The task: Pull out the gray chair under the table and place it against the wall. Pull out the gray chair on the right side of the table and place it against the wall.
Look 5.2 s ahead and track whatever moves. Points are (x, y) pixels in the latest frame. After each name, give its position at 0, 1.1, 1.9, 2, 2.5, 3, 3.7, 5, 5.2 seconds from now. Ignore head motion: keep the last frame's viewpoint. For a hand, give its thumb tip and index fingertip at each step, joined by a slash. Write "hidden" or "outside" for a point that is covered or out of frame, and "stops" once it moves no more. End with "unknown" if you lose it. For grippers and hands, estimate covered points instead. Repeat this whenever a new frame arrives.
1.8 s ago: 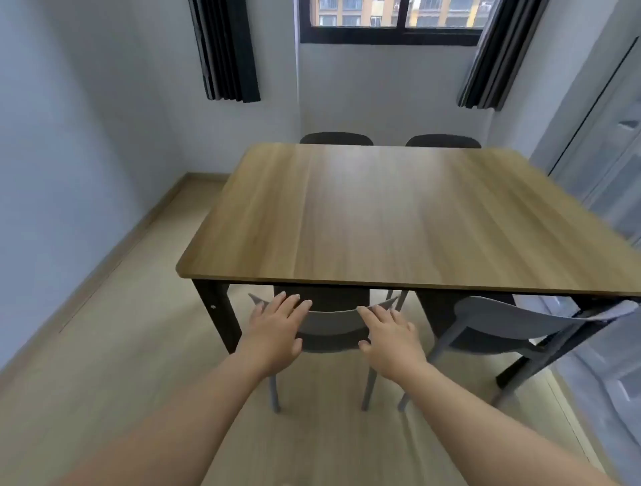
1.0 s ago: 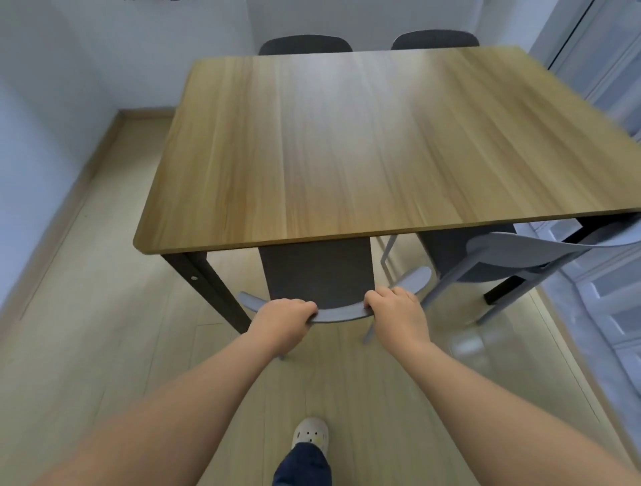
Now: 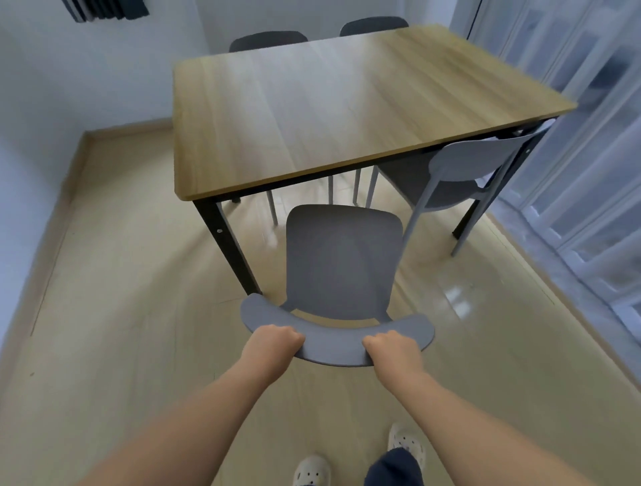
gray plastic chair: (339, 281) outside outside outside outside outside outside outside hidden
left hand: (277, 346)/(290, 351) outside outside outside outside outside outside outside (21, 469)/(60, 451)
right hand: (384, 345)/(381, 350) outside outside outside outside outside outside outside outside

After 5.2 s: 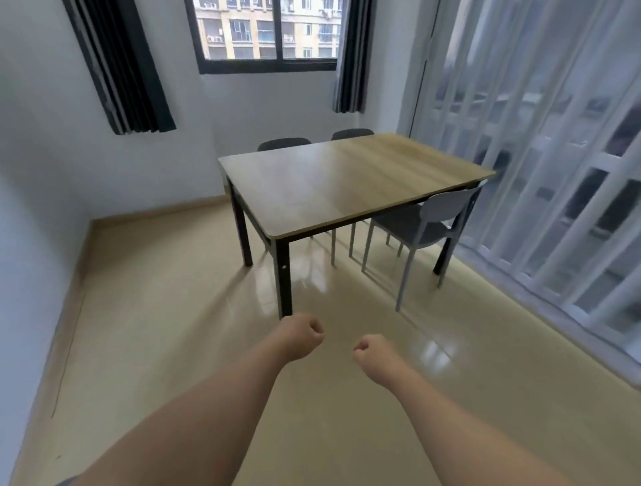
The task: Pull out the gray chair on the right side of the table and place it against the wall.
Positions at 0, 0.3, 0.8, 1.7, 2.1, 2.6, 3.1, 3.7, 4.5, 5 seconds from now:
gray plastic chair: (421, 222) (421, 222) (421, 222) (421, 222) (427, 231) (427, 235) (439, 242) (453, 258) (470, 274) (480, 284)
left hand: (321, 330)/(323, 334) (403, 279)/(403, 280) (454, 223)/(452, 225) (463, 180)/(462, 178) (469, 189)/(464, 192) (472, 200)/(470, 202) (490, 223)/(489, 225) (490, 254)/(492, 258) (481, 261)/(480, 261) (460, 255)/(464, 252)
right hand: (358, 352)/(350, 355) (439, 294)/(431, 298) (479, 238)/(470, 243) (484, 182)/(477, 184) (479, 187)/(469, 186) (492, 193)/(485, 198) (521, 216)/(523, 212) (539, 252)/(542, 244) (539, 267)/(529, 270) (517, 275)/(510, 276)

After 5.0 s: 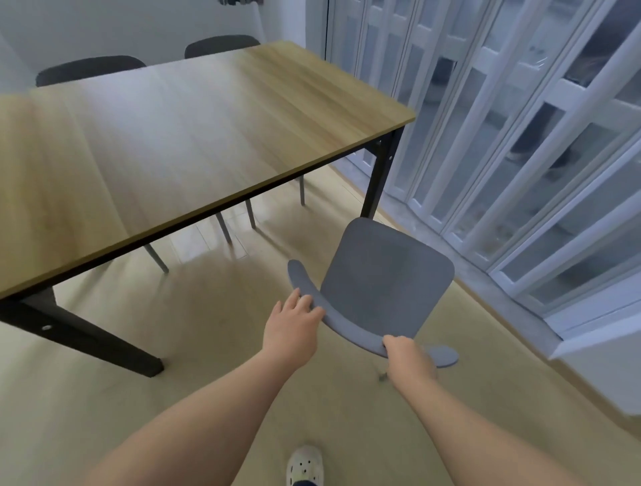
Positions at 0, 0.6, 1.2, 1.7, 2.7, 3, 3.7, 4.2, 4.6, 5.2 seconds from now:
gray plastic chair: (381, 296) (359, 402) outside outside outside outside outside hidden hidden hidden
left hand: (304, 325)/(320, 307) (267, 456)/(259, 440) outside outside outside outside outside unknown
right hand: (397, 354)/(388, 350) outside outside outside outside outside outside outside outside outside

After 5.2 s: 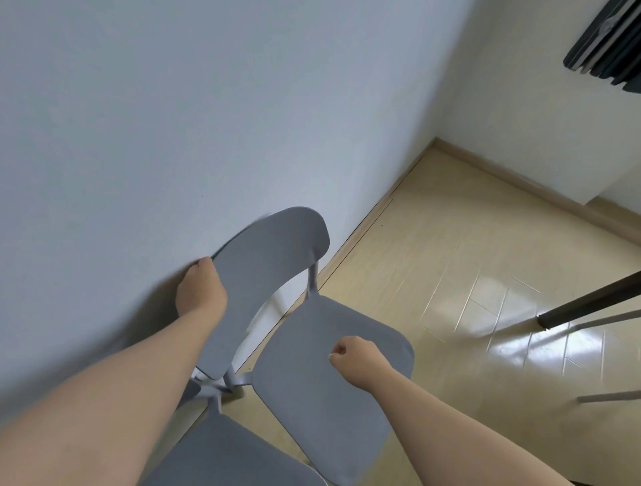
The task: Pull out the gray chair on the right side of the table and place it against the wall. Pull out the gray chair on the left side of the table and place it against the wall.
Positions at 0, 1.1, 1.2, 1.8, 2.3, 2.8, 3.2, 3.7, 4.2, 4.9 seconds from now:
gray plastic chair: (306, 356) (442, 258) stops
gray plastic chair with white sticker: (611, 397) (611, 397) (611, 397) (611, 397) (611, 397) (611, 397) (611, 397) outside outside outside
left hand: (207, 282)/(204, 270) (606, 286)/(593, 283) (635, 278)/(622, 277) outside/(640, 167) outside outside outside outside outside outside
right hand: (336, 351)/(335, 356) outside/(638, 332) outside outside outside outside outside outside outside outside

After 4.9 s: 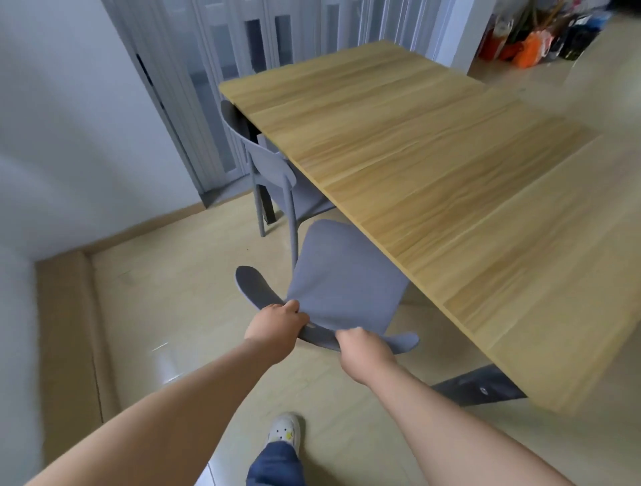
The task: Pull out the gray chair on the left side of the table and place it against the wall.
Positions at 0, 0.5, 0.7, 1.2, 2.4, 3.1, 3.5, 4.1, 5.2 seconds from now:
gray plastic chair with white sticker: (340, 286) (352, 404) (360, 477) outside outside outside outside outside outside
left hand: (285, 321)/(299, 314) outside/(311, 479) outside outside outside outside outside outside outside
right hand: (353, 343)/(345, 342) outside outside outside outside outside outside outside outside

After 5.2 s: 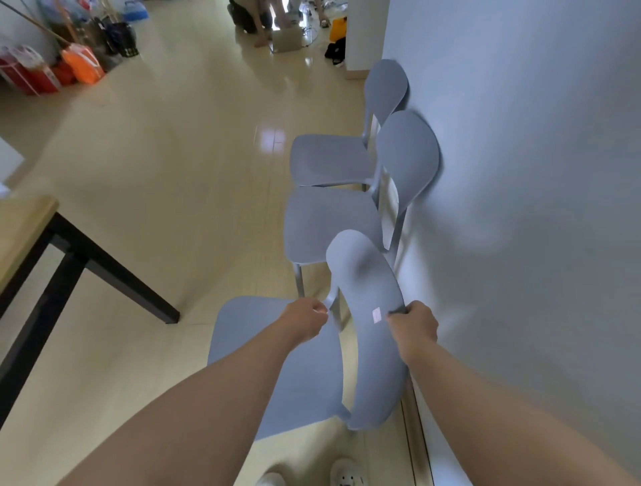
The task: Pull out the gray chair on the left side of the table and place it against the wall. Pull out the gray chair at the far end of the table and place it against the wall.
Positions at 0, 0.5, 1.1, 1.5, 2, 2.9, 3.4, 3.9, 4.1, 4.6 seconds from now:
gray plastic chair with white sticker: (311, 366) (356, 380) (379, 393) (391, 400) (388, 402) outside hidden hidden hidden hidden
left hand: (318, 311)/(329, 313) (356, 323)/(365, 330) (372, 344)/(378, 340) (387, 346)/(390, 343) (371, 361)/(381, 367) outside unknown
right hand: (398, 316)/(402, 320) (450, 318)/(452, 319) (478, 347)/(487, 347) (512, 364)/(512, 358) (511, 395)/(514, 386) outside unknown

